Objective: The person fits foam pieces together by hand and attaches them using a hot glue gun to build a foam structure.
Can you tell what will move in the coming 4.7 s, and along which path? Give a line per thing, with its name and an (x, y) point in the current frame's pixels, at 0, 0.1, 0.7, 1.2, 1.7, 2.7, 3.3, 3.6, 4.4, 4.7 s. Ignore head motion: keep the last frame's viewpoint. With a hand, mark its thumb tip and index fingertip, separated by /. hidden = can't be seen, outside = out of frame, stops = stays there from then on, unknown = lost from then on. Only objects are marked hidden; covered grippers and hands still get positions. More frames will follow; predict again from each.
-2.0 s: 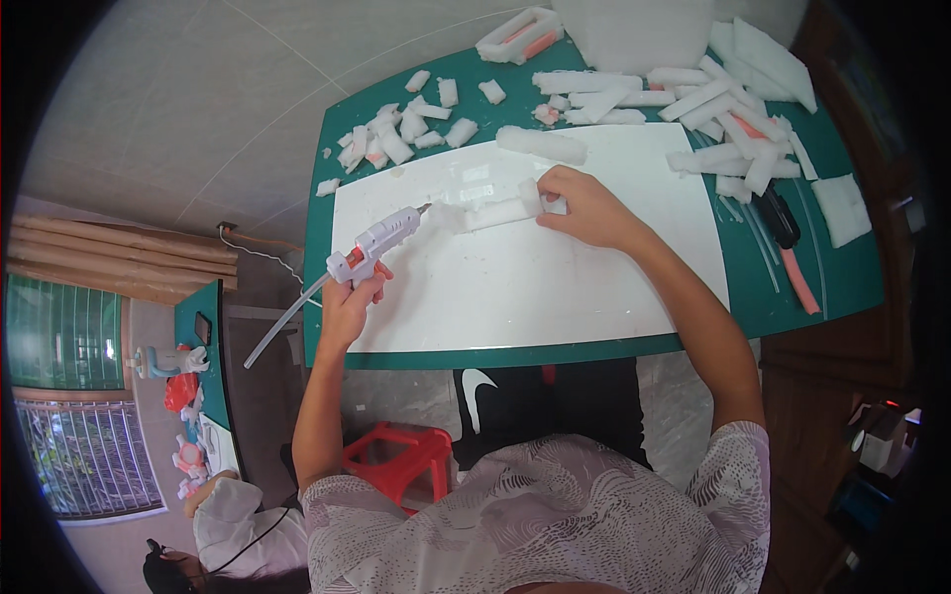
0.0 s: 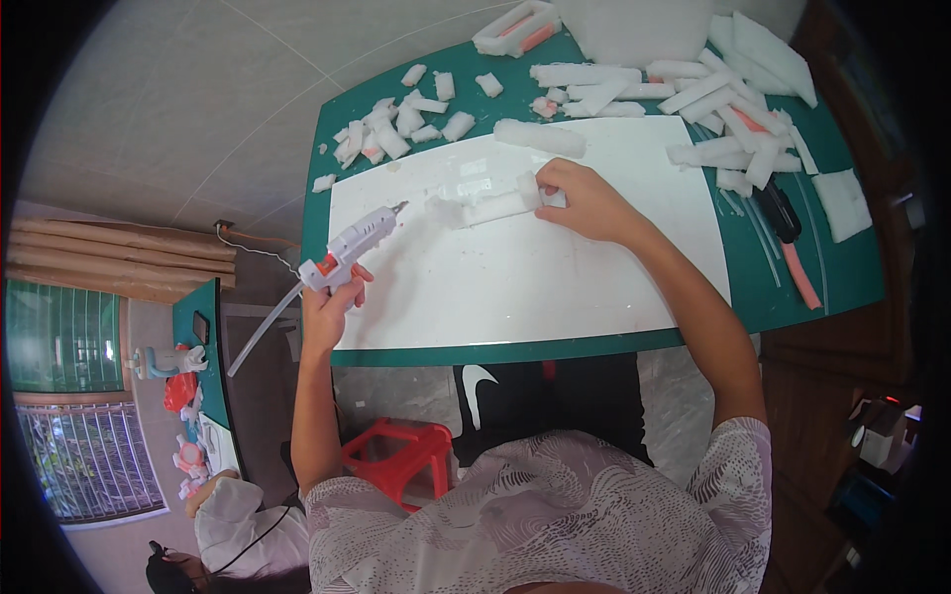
white hot glue gun: (351, 245) (349, 236) (452, 205) (452, 216) (398, 254) hidden (365, 260) stops
white foam frame assembly: hidden hidden (514, 203) (516, 204) (493, 207) (496, 205) (495, 210) (494, 212) (506, 203) (487, 207)
wide white foam strip: (539, 138) (539, 138) (539, 138) (539, 138) (539, 138) (551, 142) (495, 179) (493, 187) (505, 178) (478, 182)
left hand: (359, 280)/(363, 272) (355, 271)/(362, 254) (443, 246)/(443, 246) (439, 254)/(435, 256) (389, 286)/(388, 261) (539, 147)/(560, 127) (487, 190)/(505, 154) (481, 198)/(503, 167) (481, 197)/(504, 169) (460, 193)/(455, 142)

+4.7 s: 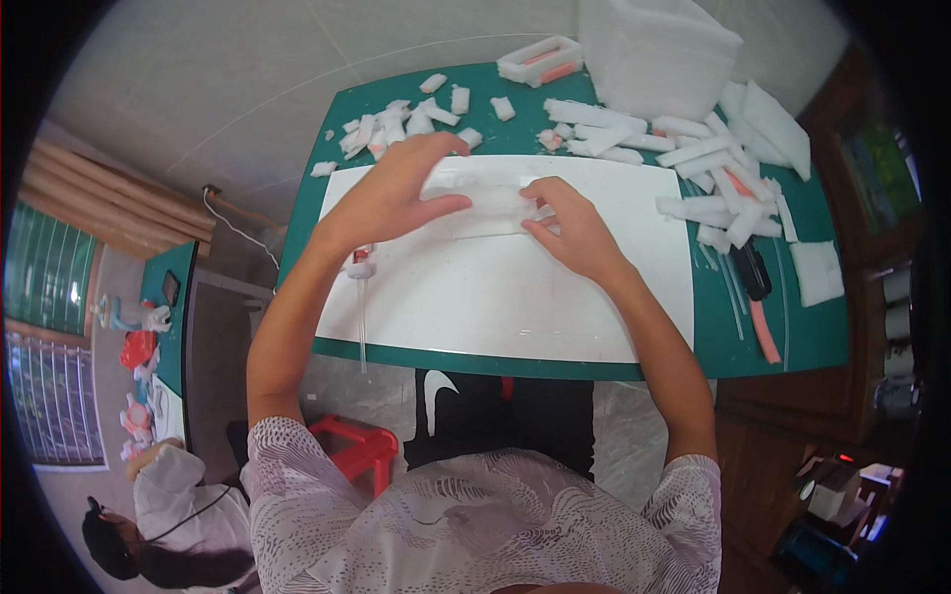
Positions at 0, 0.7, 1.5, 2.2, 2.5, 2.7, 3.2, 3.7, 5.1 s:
left hand: (457, 204)/(463, 156) (439, 236)/(431, 189) (442, 232)/(437, 196) (431, 223)/(434, 198) (438, 233)/(437, 201) (441, 234)/(436, 201) (441, 234)/(434, 207) (440, 235)/(430, 208) (452, 264)/(445, 179)

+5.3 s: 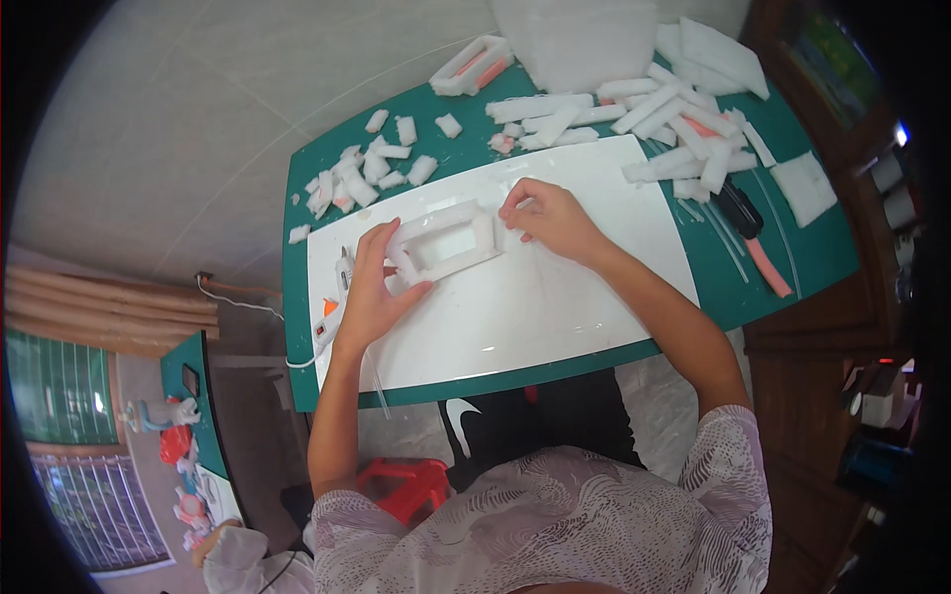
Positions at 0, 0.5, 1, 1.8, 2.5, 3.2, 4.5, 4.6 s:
white foam frame assembly: (443, 245) (337, 147) (465, 52) stops
wide white foam strip: (437, 221) (322, 127) (454, 41) (447, 49) stops
left hand: (431, 291)/(400, 220) (331, 193)/(280, 146) (463, 51)/(410, 42) (554, 519)/(642, 487) outside (277, 234)/(273, 226) (312, 241)/(309, 235) (312, 242)/(310, 235)
right hand: (503, 214)/(507, 212) (494, 213)/(507, 214) (493, 228)/(490, 225) (493, 238)/(490, 235) (502, 247)/(499, 243) (551, 187)/(555, 196) (392, 206)/(386, 196) (411, 201)/(404, 189)

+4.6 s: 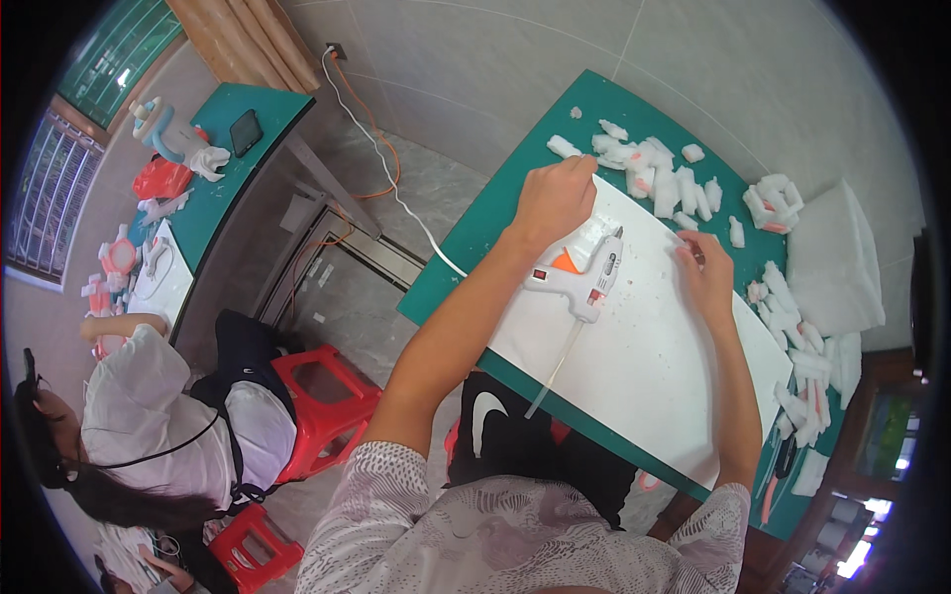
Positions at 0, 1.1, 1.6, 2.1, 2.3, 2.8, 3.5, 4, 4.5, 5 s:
long white foam strip: hidden hidden hidden hidden hidden (815, 407) (701, 384) (683, 388) (683, 377) (681, 358)
long white foam strip with notched end: hidden hidden hidden hidden hidden (811, 417) (720, 394) (705, 398) (677, 391) (672, 375)
left hand: (588, 178)/(593, 171) (572, 174)/(575, 167) (577, 181)/(582, 172) (575, 178)/(581, 170) (584, 182)/(588, 175) (588, 184)/(590, 179) (592, 188)/(599, 179) (595, 193)/(599, 184) (594, 190)/(598, 181) (597, 196)/(598, 189)
right hand: (682, 252)/(685, 237) (692, 281)/(692, 281) (750, 285)/(752, 273) (840, 382)/(851, 369) (821, 414)/(835, 395) (811, 406)/(818, 393) (765, 373)/(766, 359) (704, 414)/(698, 391) (695, 402)/(701, 371) (691, 393)/(701, 362)

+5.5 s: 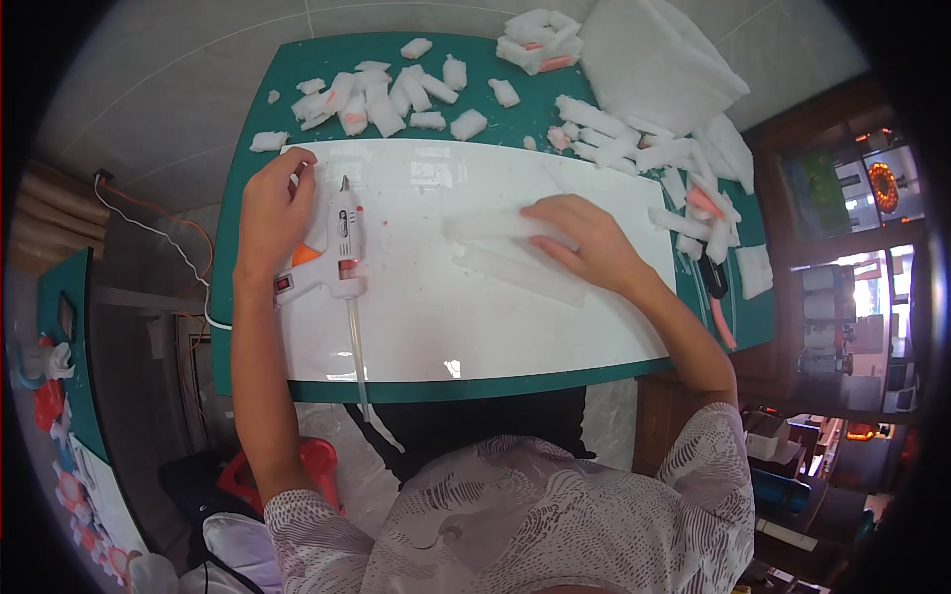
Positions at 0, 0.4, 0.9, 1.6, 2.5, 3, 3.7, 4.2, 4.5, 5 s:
long white foam strip with notched end: (519, 275) (519, 275) (511, 256) (516, 254) (513, 267) stops
short white foam block: (415, 89) (415, 89) (415, 89) (415, 89) (415, 89) (410, 85) (400, 76) (330, 134) (318, 144) (315, 159)
small white foam block: hidden (397, 99) (397, 99) (397, 99) (397, 99) (397, 99) (399, 94) (342, 144) (334, 152) (342, 158)
right hand: (539, 241)/(534, 214) (540, 260)/(542, 234) (534, 278)/(532, 255) (535, 272)/(530, 231) (439, 127)/(438, 113) (417, 105)/(417, 91) (414, 90)/(414, 69) (362, 147)/(355, 121) (348, 167)/(333, 130) (361, 159)/(328, 136)

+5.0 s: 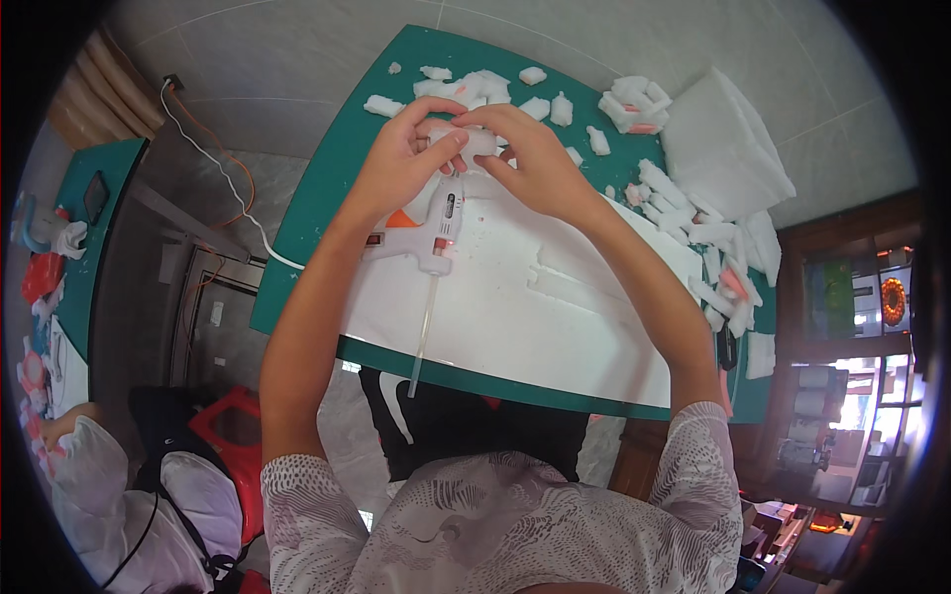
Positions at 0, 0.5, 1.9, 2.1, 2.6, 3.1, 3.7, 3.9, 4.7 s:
short white foam block: (458, 138) (448, 124) (426, 123) (428, 124) (413, 117) (428, 121) (418, 102) (427, 100) (411, 111)
small white foam block: (478, 147) (485, 182) stops
small narrow white foam piece: (511, 141) (503, 141) (562, 158) (565, 161) (574, 156) stops
small white foam chunk: (532, 74) (532, 74) (532, 74) (532, 74) (532, 74) (532, 74) (500, 75) (514, 76) (529, 79)
left hand: (464, 136)/(465, 116) (448, 123)/(450, 108) (426, 137)/(434, 108) (423, 137)/(429, 108) (406, 126)/(406, 101) (415, 130)/(423, 102) (404, 130)/(413, 99) (409, 129)/(418, 98) (409, 135)/(408, 95)
right hand: (483, 156)/(462, 123) (512, 164)/(495, 137) (587, 161)/(580, 127) (566, 172)/(562, 143) (585, 149)/(584, 131) (569, 113)/(561, 93) (515, 92)/(483, 79) (523, 88)/(506, 75) (534, 88)/(523, 67)

